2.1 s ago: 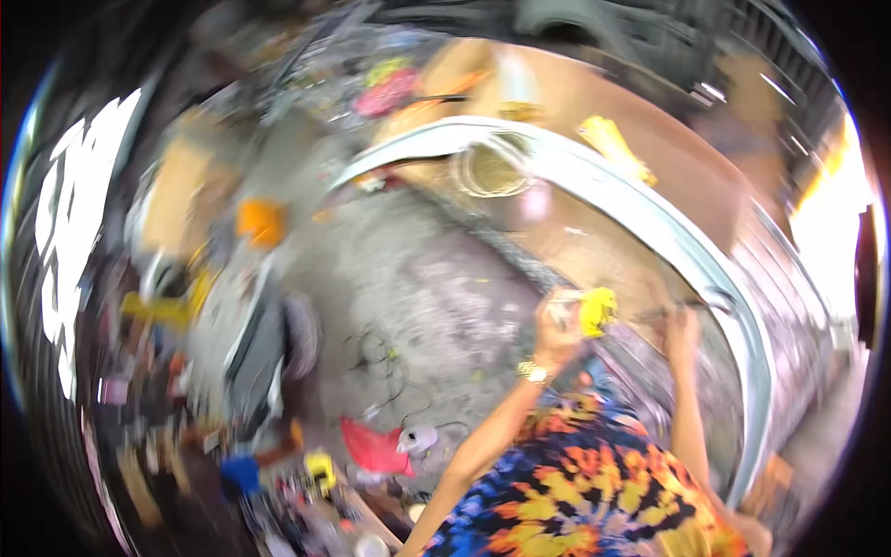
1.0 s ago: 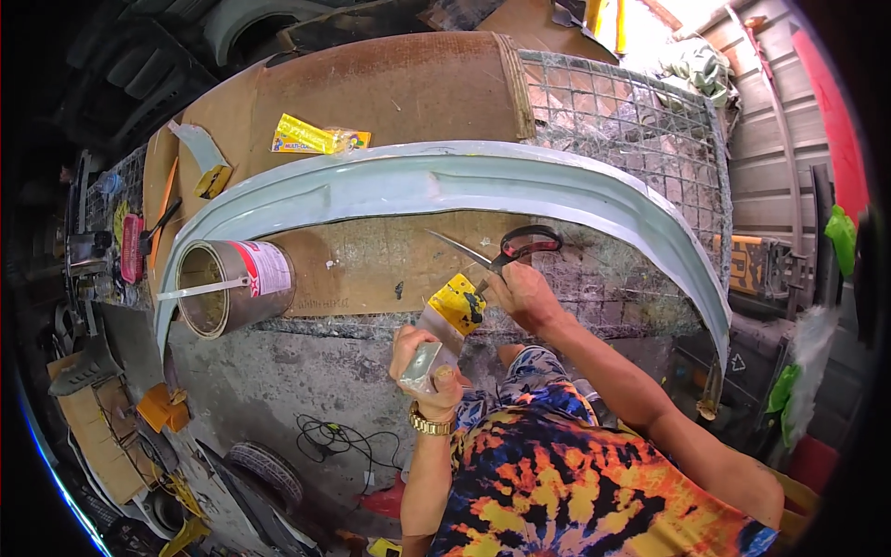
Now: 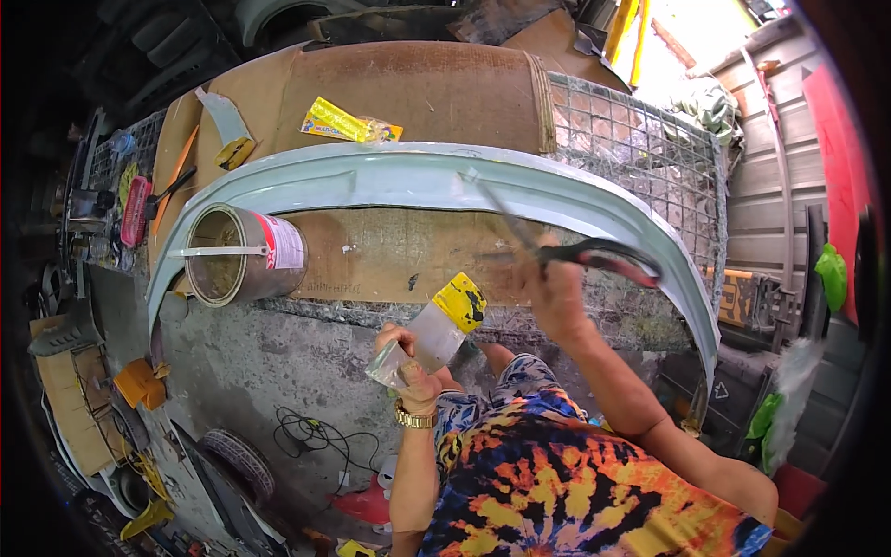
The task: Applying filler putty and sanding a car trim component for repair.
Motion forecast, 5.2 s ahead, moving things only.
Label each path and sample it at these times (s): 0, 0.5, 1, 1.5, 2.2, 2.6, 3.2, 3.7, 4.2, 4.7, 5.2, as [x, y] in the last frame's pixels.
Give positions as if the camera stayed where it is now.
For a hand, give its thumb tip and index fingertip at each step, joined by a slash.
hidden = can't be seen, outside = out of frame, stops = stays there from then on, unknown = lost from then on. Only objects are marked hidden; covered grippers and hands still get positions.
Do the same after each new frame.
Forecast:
scissors with black and red handles: [543, 253] [494, 264] [497, 262] [491, 259] [532, 295] [507, 308] [530, 295] [492, 309] [506, 286] [510, 290] [498, 281]
left hand: [411, 361]/[407, 332] [428, 343]/[424, 314] [419, 353]/[419, 318] [396, 362]/[396, 332] [492, 398]/[468, 370] [449, 395]/[436, 369] [424, 380]/[415, 369] [416, 379]/[409, 365] [404, 368]/[399, 363] [404, 363]/[399, 357] [412, 368]/[406, 361]
right hand: [518, 263]/[524, 272] [493, 279]/[501, 282] [484, 274]/[490, 275] [472, 268]/[483, 274] [521, 306]/[526, 299] [500, 316]/[508, 317] [512, 301]/[513, 304] [493, 316]/[497, 309] [498, 300]/[498, 294] [493, 296]/[495, 300] [490, 306]/[485, 290]

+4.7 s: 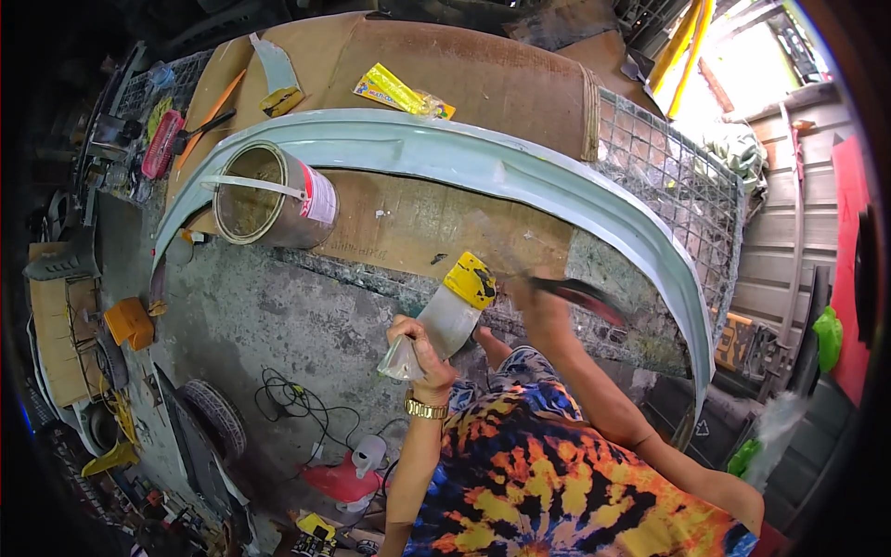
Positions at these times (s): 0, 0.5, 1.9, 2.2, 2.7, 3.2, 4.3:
small grey trim piece with yellow end: [447, 317] [450, 316] [455, 308] [452, 311] [452, 305] [449, 307] [463, 300]
scissors with black and red handles: [533, 283] [522, 273] [520, 264] [517, 262] [528, 234] [565, 241] [529, 256]
left hand: [423, 333]/[417, 328] [432, 339]/[424, 332] [442, 324]/[434, 308] [431, 327]/[427, 310] [442, 321]/[436, 306] [440, 325]/[433, 311] [458, 320]/[448, 302]
right hand: [516, 286]/[517, 290] [510, 295]/[508, 279] [516, 275]/[528, 279] [513, 267]/[526, 270] [518, 263]/[512, 251] [524, 257]/[524, 252] [543, 246]/[559, 257]

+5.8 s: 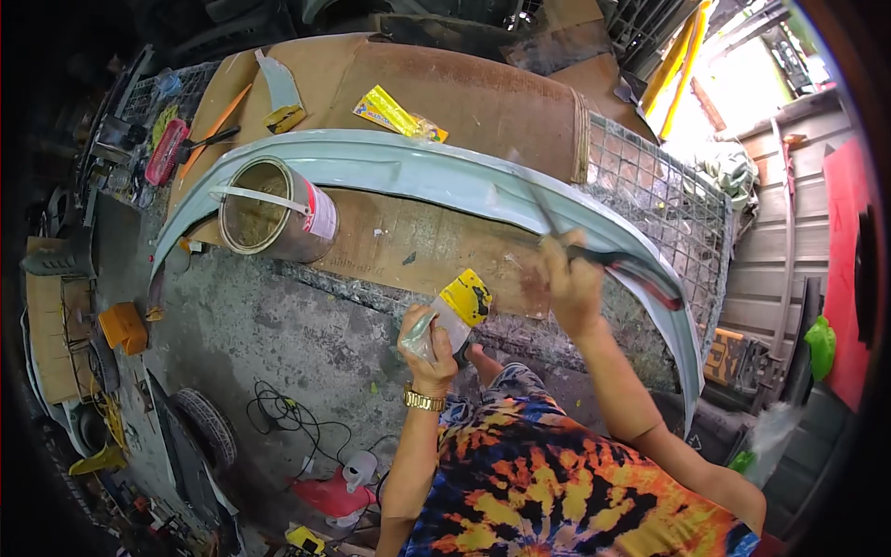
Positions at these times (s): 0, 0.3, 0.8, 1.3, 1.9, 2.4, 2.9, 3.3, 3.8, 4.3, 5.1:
scissors with black and red handles: [568, 252] [513, 269] [498, 284] [491, 294] [501, 275] [542, 224] [509, 280] [503, 271] [513, 244] [538, 260] [557, 291]
left hand: [443, 325]/[434, 314] [447, 326]/[441, 310] [427, 323]/[419, 294] [434, 327]/[423, 297] [449, 322]/[431, 292] [427, 327]/[417, 303] [438, 324]/[430, 302] [438, 321]/[429, 301] [438, 331]/[427, 313] [431, 339]/[425, 318] [421, 307]/[412, 285]
right hand: [541, 246]/[542, 247] [506, 294]/[503, 284] [488, 292]/[501, 294] [493, 306]/[497, 297] [494, 288]/[504, 280] [516, 241]/[528, 235] [501, 292]/[510, 286] [493, 279]/[505, 276] [504, 265]/[517, 258] [518, 274]/[529, 278] [539, 297]/[547, 312]

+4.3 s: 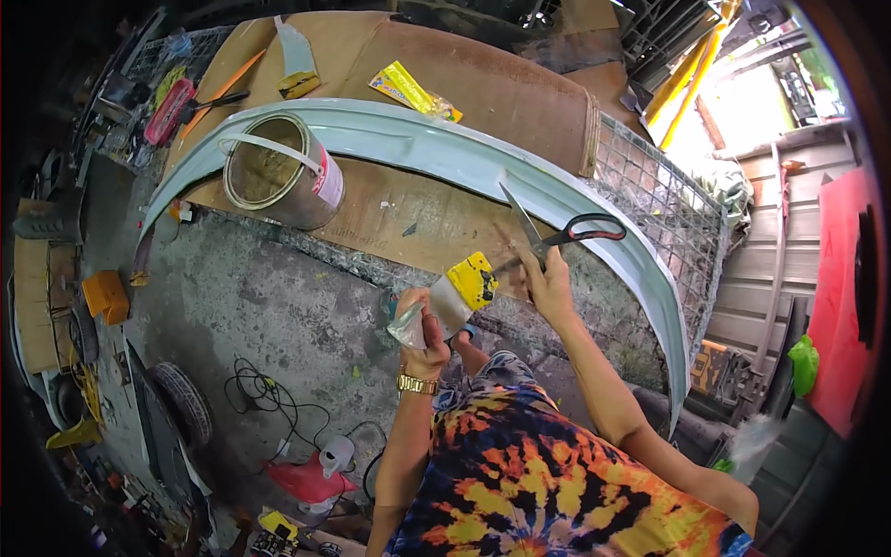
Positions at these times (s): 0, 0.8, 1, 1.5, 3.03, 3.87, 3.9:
small grey trim piece with yellow end: [445, 304] [442, 298] [456, 285] [500, 286] [441, 277] [387, 295] [387, 297]
scissors with black and red handles: [542, 248] [560, 280] [554, 264] [548, 265] [525, 261] [575, 291] [573, 292]
left hand: [436, 316]/[428, 295] [428, 282]/[419, 259] [422, 252]/[433, 235] [514, 305]/[497, 281] [435, 282]/[429, 258] [338, 279]/[348, 278] [342, 275]/[350, 272]
right hand: [521, 260]/[531, 265] [542, 284]/[547, 299] [538, 268]/[537, 287] [534, 271]/[537, 283] [516, 273]/[520, 270] [564, 294]/[560, 307] [563, 297]/[559, 308]

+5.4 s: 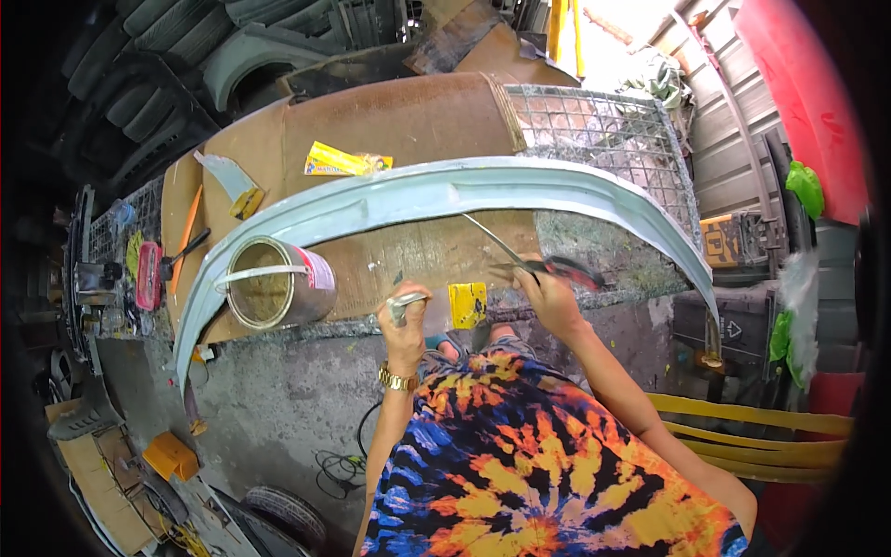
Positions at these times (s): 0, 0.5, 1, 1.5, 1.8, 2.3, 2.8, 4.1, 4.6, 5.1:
small grey trim piece with yellow end: [437, 308] [453, 314] [447, 301] [411, 324] [398, 347] [370, 421] [388, 427] [376, 514] [380, 514] outside
scissors with black and red handles: [528, 266] [537, 294] [470, 274] [496, 249] [478, 262] [484, 282] stops
left hand: [420, 298]/[427, 296] [473, 313]/[456, 295] [460, 303]/[445, 293] [405, 320]/[400, 309] [383, 343]/[382, 331] [368, 423]/[366, 418] [380, 428]/[377, 427] [360, 549]/[361, 538] outside/[351, 548] outside
right hand: [518, 279]/[521, 280] [530, 308]/[528, 277] [481, 289]/[475, 247] [511, 253]/[504, 236] [465, 263]/[459, 254] [423, 362]/[425, 359] [410, 432]/[415, 438] [355, 505]/[334, 491] [384, 464]/[371, 449] [356, 513]/[361, 512]

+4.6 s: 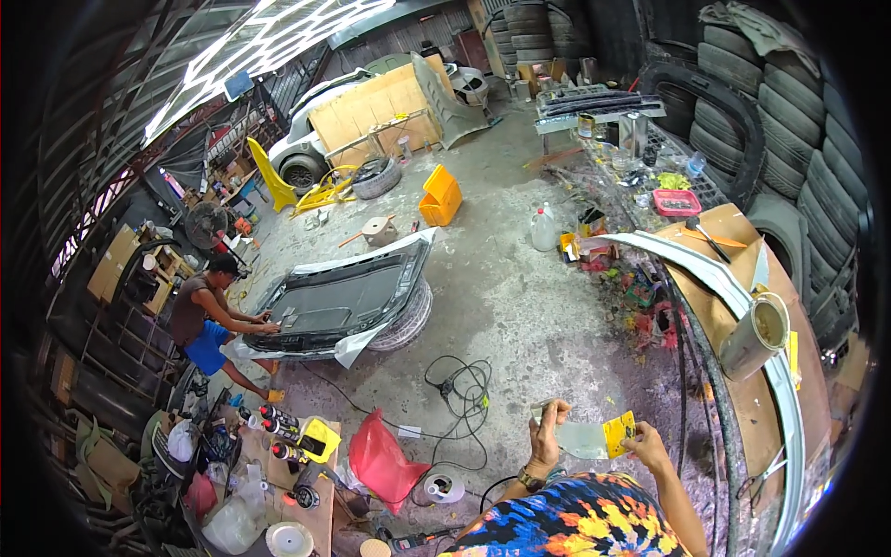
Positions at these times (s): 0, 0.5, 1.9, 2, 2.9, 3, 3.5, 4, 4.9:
small grey trim piece with yellow end: [583, 439] [588, 403] [561, 409] [561, 409] [680, 415] [685, 419] [714, 421] [752, 423] [748, 449]
left hand: [550, 404]/[566, 408] [568, 418]/[577, 409] [487, 375]/[498, 378] [486, 376]/[498, 379] [640, 448]/[658, 439] [671, 454]/[674, 448] [694, 498]/[705, 470] [749, 501]/[752, 468] [693, 377]/[707, 391]
right hand: [623, 439]/[629, 426] [649, 415]/[635, 419] [623, 472]/[621, 434] [624, 471]/[624, 430] [705, 461]/[701, 444] [709, 462]/[706, 444] [725, 465]/[723, 441] [752, 462]/[749, 443] [760, 510]/[780, 475]

